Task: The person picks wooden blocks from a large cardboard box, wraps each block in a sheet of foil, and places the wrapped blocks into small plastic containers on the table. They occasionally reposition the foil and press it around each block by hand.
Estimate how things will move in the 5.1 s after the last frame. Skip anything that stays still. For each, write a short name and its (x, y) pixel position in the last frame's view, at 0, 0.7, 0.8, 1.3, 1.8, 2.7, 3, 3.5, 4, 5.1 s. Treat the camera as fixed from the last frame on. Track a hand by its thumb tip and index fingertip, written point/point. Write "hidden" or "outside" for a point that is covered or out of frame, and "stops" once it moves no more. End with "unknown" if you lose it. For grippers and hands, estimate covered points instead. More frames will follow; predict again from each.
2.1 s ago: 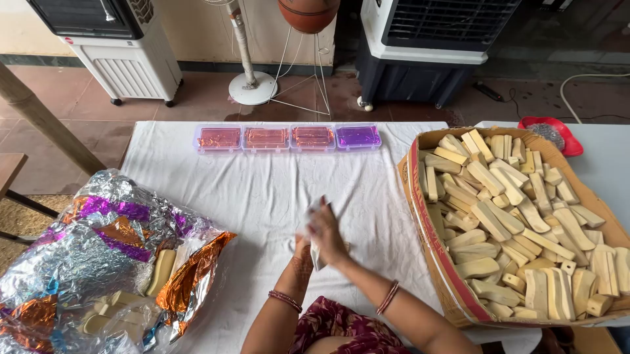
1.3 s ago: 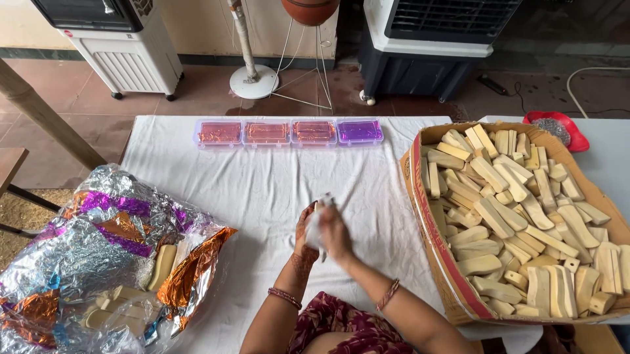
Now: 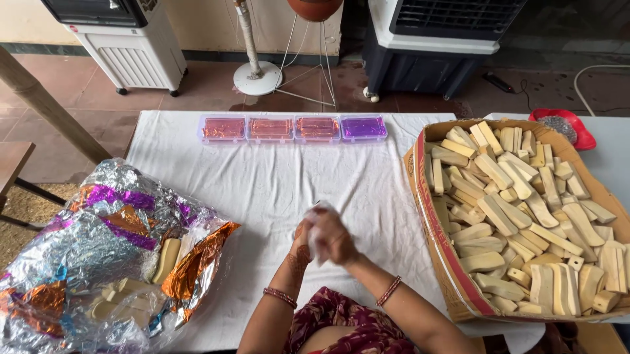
white wiping cloth: (316, 234) (313, 237) (325, 227) (328, 225) (348, 228) (321, 219) (310, 218) (313, 215) (324, 201) (324, 204)
pale wooden block: hidden hidden (314, 237) (322, 242) (332, 238) hidden hidden hidden hidden (323, 233)
pale wooden block: hidden hidden (311, 238) (319, 242) (328, 237) (329, 266) stops
left hand: (317, 214)/(328, 213) (316, 221)/(318, 216) (312, 221)/(318, 217) (322, 218)/(330, 216) (330, 223)/(335, 219) (336, 211)/(336, 206) (308, 205)/(321, 200) (310, 210)/(324, 203) (314, 211)/(326, 209) (330, 219)/(336, 225)
right hand: (312, 234)/(306, 221) (314, 236)/(309, 220) (319, 220)/(317, 213) (325, 208)/(324, 206) (346, 195)/(341, 206) (323, 205)/(324, 192) (321, 204)/(315, 193) (308, 219)/(314, 196) (306, 227)/(313, 208) (320, 218)/(327, 213)

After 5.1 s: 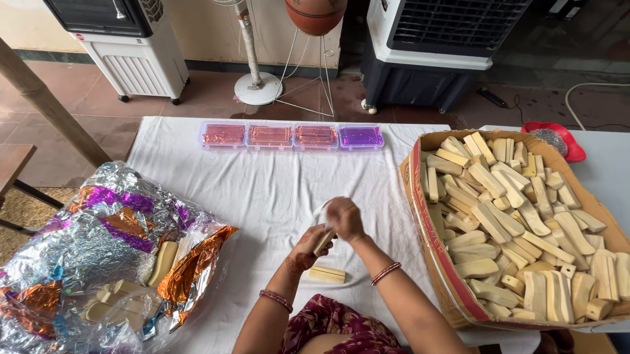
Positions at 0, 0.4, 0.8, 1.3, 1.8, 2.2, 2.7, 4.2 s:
white wiping cloth: (324, 211) (323, 213) (320, 216) (316, 217) (330, 205) (315, 223) (332, 210) hidden
left hand: (329, 227)/(335, 233) (322, 221)/(331, 222) (324, 218)/(333, 214) (301, 213)/(323, 213) (318, 210)/(330, 209) (326, 219)/(333, 216) (320, 217)/(330, 214) (331, 223)/(334, 216)
right hand: (319, 225)/(326, 221) (321, 225)/(322, 212) (314, 224)/(317, 211) (309, 222)/(314, 210) (324, 206)/(329, 202) (311, 233)/(309, 216) (316, 232)/(319, 213) (338, 201)/(341, 208)

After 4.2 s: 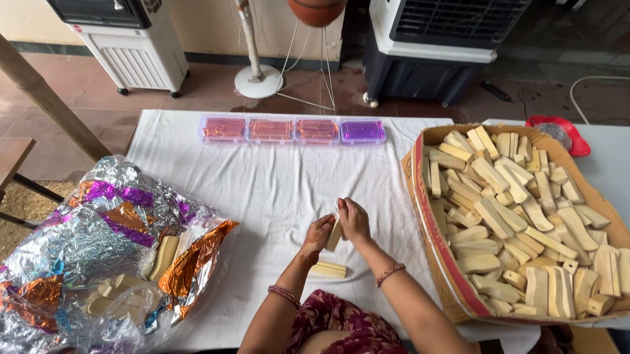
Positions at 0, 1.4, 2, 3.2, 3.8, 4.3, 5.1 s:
white wiping cloth: hidden (342, 239) hidden (318, 217) (334, 207) (337, 205) (325, 211)
pale wooden block: (335, 234) (351, 215) hidden (351, 226) stops
pale wooden block: (329, 269) hidden (327, 233) hidden (327, 230) (324, 225) (322, 241)
left hand: (331, 222)/(335, 215) (335, 279)/(332, 256) (324, 223)/(331, 214) (324, 220)/(327, 215) (327, 215)/(335, 214) (323, 218)/(327, 211) (326, 223)/(335, 224)
right hand: (340, 200)/(342, 207) (346, 225)/(346, 220) (324, 201)/(328, 199) (316, 214)/(321, 210) (338, 196)/(336, 205) (346, 187)/(343, 189) (328, 206)/(329, 209)

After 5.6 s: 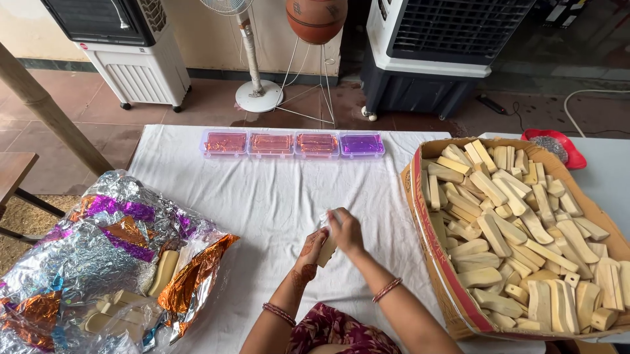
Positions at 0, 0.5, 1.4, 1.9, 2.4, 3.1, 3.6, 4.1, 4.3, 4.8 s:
white wiping cloth: (327, 220) (333, 211) (323, 214) (337, 215) (337, 223) (317, 232) (326, 224) (346, 228) (376, 227) (374, 223)
pale wooden block: (352, 234) (352, 234) (352, 234) (352, 234) (352, 234) (352, 234) (352, 234) (352, 234) (352, 234) (360, 211)
pale wooden block: (327, 250) (327, 244) (322, 245) (329, 248) (326, 240) (328, 247) (330, 253) (336, 255) (328, 252) (308, 246)
left hand: (323, 232)/(327, 229) (324, 226)/(330, 224) (310, 219)/(321, 218) (330, 229)/(339, 231) (330, 223)/(335, 221) (325, 225)/(329, 218) (330, 229)/(337, 228) (339, 230)/(345, 228) (345, 237)/(339, 216) (366, 216)/(356, 193)
right hand: (326, 214)/(331, 211) (329, 209)/(334, 211) (326, 217)/(323, 207) (343, 207)/(340, 206) (345, 208)/(339, 203) (314, 228)/(316, 211) (329, 214)/(328, 211) (351, 210)/(348, 204) (397, 206)/(386, 208) (386, 212)/(383, 207)

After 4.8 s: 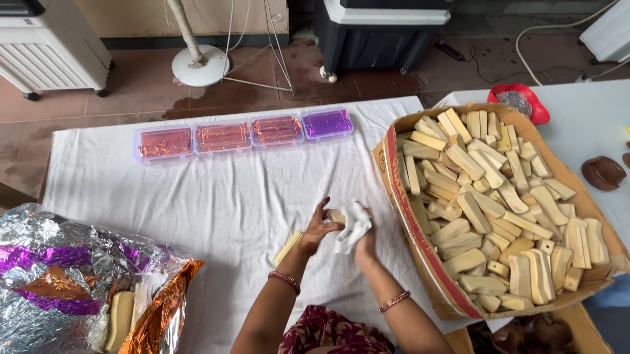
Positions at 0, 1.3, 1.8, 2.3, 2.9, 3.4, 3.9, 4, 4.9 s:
white wiping cloth: (351, 226) (339, 252) (357, 251) (345, 262) (319, 262) (323, 242) (326, 245) (320, 266) hidden
pale wooden block: (336, 216) hidden (335, 247) hidden hidden (317, 265) (308, 242) (307, 238) (325, 277)
pale wooden block: (288, 248) (288, 248) (288, 248) (288, 248) (288, 248) (288, 248) (288, 248) (280, 260) (308, 245)
left hand: (343, 228)/(329, 198) (319, 224)/(325, 213) (330, 242)/(336, 231) (321, 236)/(328, 223) (299, 235)/(322, 235) (323, 247)/(323, 240) (318, 244)/(315, 233) (302, 243)/(296, 229) (306, 244)/(311, 233)
right hand: (363, 214)/(358, 207) (349, 243)/(330, 236) (365, 239)/(356, 230) (346, 250)/(341, 230) (317, 245)/(318, 233) (328, 227)/(323, 223) (326, 224)/(314, 225) (315, 240)/(303, 242) (307, 225)/(308, 214)

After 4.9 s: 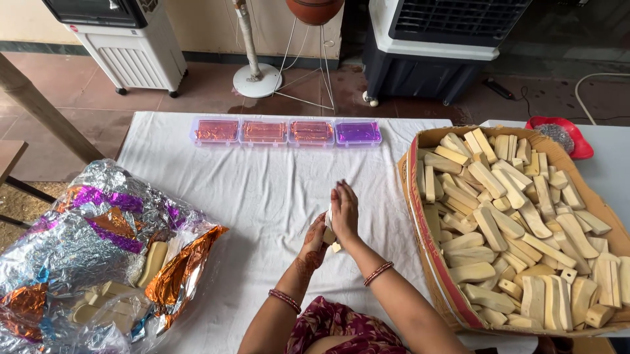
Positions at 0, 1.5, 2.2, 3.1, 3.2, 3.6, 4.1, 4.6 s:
white wiping cloth: hidden (351, 195) (324, 212) (318, 224) (331, 214) (326, 216) (339, 246) (337, 202)
pale wooden block: (336, 246) (336, 246) (336, 246) (336, 246) (336, 246) (336, 246) (327, 218) (340, 236)
pale wooden block: (328, 234) (335, 218) hidden hidden (326, 238) (324, 235) (311, 234) (333, 237)
left hand: (324, 219)/(331, 212) (326, 217)/(336, 209) (325, 215)/(334, 210) (319, 215)/(327, 211) (326, 219)/(328, 217) (323, 218)/(333, 217) (299, 221)/(308, 222) (327, 217)/(336, 213)
right hand: (326, 196)/(330, 188) (360, 180)/(356, 178) (320, 225)/(321, 206) (317, 224)/(314, 206) (335, 202)/(332, 201) (325, 202)/(327, 194) (329, 232)/(336, 224) (336, 184)/(343, 167)

